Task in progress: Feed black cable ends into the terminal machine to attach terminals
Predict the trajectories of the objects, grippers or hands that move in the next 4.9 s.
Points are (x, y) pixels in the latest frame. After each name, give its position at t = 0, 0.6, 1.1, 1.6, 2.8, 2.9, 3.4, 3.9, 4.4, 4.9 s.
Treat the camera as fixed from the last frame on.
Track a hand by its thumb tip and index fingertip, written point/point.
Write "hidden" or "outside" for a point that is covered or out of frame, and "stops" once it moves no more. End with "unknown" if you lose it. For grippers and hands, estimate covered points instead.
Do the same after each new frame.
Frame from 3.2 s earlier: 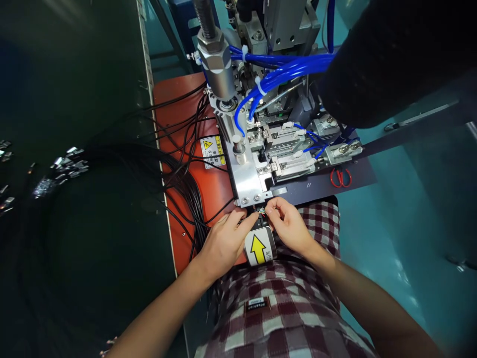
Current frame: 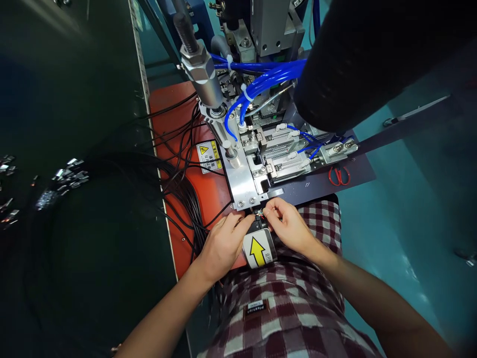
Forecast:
black cable: (255, 214) (255, 213) (255, 214) (257, 214) (258, 214) (259, 213) (259, 214) (258, 215) (251, 216) (241, 220)
left hand: (244, 227)/(255, 217) (243, 226)/(255, 216) (244, 227)/(255, 216) (249, 230)/(257, 216) (246, 229)/(259, 215) (245, 228)/(259, 215) (245, 228)/(258, 215) (244, 228)/(260, 216) (239, 231)/(251, 220) (231, 246)/(237, 221)
right hand: (264, 208)/(267, 216) (264, 209)/(266, 215) (263, 210)/(266, 215) (262, 209)/(265, 215) (265, 215)/(264, 221) (263, 218)/(264, 223) (265, 212)/(266, 218) (261, 206)/(263, 214) stops

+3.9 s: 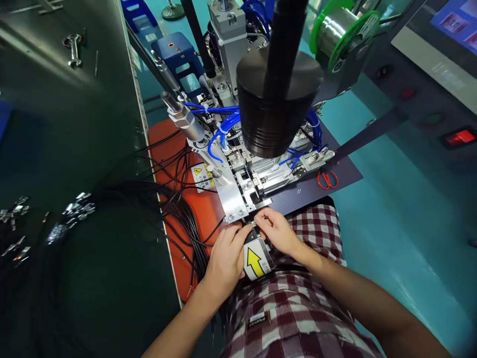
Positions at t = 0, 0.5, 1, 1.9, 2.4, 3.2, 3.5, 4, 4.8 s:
black cable: (251, 225) (244, 228) (237, 233) (227, 237) (227, 236) (252, 224) (230, 238) (227, 238) (225, 237)
left hand: (239, 239)/(253, 226) (234, 243)/(245, 230) (229, 258)/(232, 233) (227, 259)/(231, 234) (228, 259)/(232, 234) (244, 243)/(251, 224) (222, 264)/(223, 239) (216, 265)/(220, 239) (217, 264)/(218, 238)
right hand: (253, 216)/(256, 224) (255, 216)/(258, 224) (255, 216)/(258, 224) (255, 218)/(258, 224) (263, 217)/(262, 219) (254, 217)/(257, 224) (255, 217)/(258, 224) (254, 217)/(257, 223) (277, 221)/(277, 229)

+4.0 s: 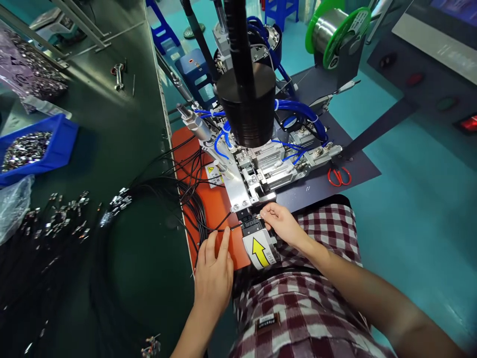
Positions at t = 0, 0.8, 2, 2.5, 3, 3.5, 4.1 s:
bundle of black cables: (145, 185) (145, 185) (145, 185) (136, 186) (133, 198) (146, 203) (160, 178)
black cable: (233, 228) (233, 227) (212, 218) (212, 218) (212, 218) hidden hidden
left hand: (225, 253)/(228, 229) (226, 252)/(227, 228) (216, 234)/(204, 218) (183, 242)/(187, 237) (144, 331)/(148, 298) (179, 269)/(185, 260) (138, 193)/(133, 185)
right hand: (259, 210)/(263, 217) (282, 215)/(283, 224) (295, 220)/(295, 228) (214, 254)/(204, 259) (202, 220)/(200, 216) (202, 274)/(204, 234) (196, 262)/(177, 247)

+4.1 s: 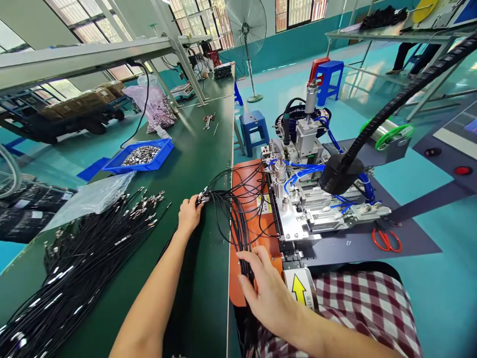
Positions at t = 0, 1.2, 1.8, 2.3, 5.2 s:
black cable: hidden (256, 253) (264, 255) (266, 257) hidden
small bunch of black cables with terminals: (246, 180) (246, 180) (246, 180) (246, 180) (230, 170)
left hand: (201, 203)/(199, 196) (245, 256)/(241, 266) (191, 308)/(192, 318) (255, 278)/(250, 248) (261, 157)/(259, 160)
right hand: (247, 276)/(237, 256) (259, 270)/(258, 268) (263, 254)/(266, 252) (265, 261)/(268, 256) unknown

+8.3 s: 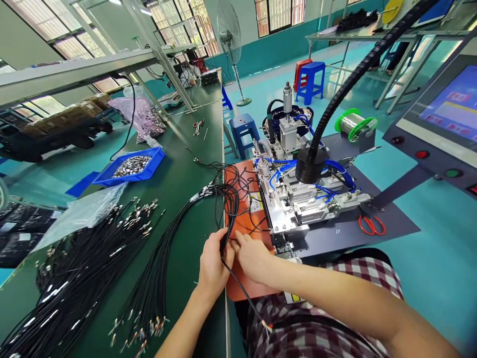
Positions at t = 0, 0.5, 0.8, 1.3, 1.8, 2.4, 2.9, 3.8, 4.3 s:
black cable: (236, 279) (238, 283) (235, 286) (242, 255) (237, 277) (253, 262) (264, 266) (251, 254) (247, 255)
left hand: (228, 245)/(228, 230) (228, 256)/(234, 248) (228, 256)/(230, 248) (232, 244)/(227, 223) (235, 252)/(233, 238) (243, 253)/(232, 234) (254, 272)/(255, 251) (291, 263)/(297, 264) (289, 263)/(290, 268)
right hand: (243, 260)/(234, 247) (241, 249)/(239, 242) (239, 255)/(238, 238) (245, 254)/(234, 239) (255, 269)/(242, 249) (265, 302)/(258, 280) (290, 290)/(277, 279) (301, 253)/(300, 259) (301, 257)/(301, 264)

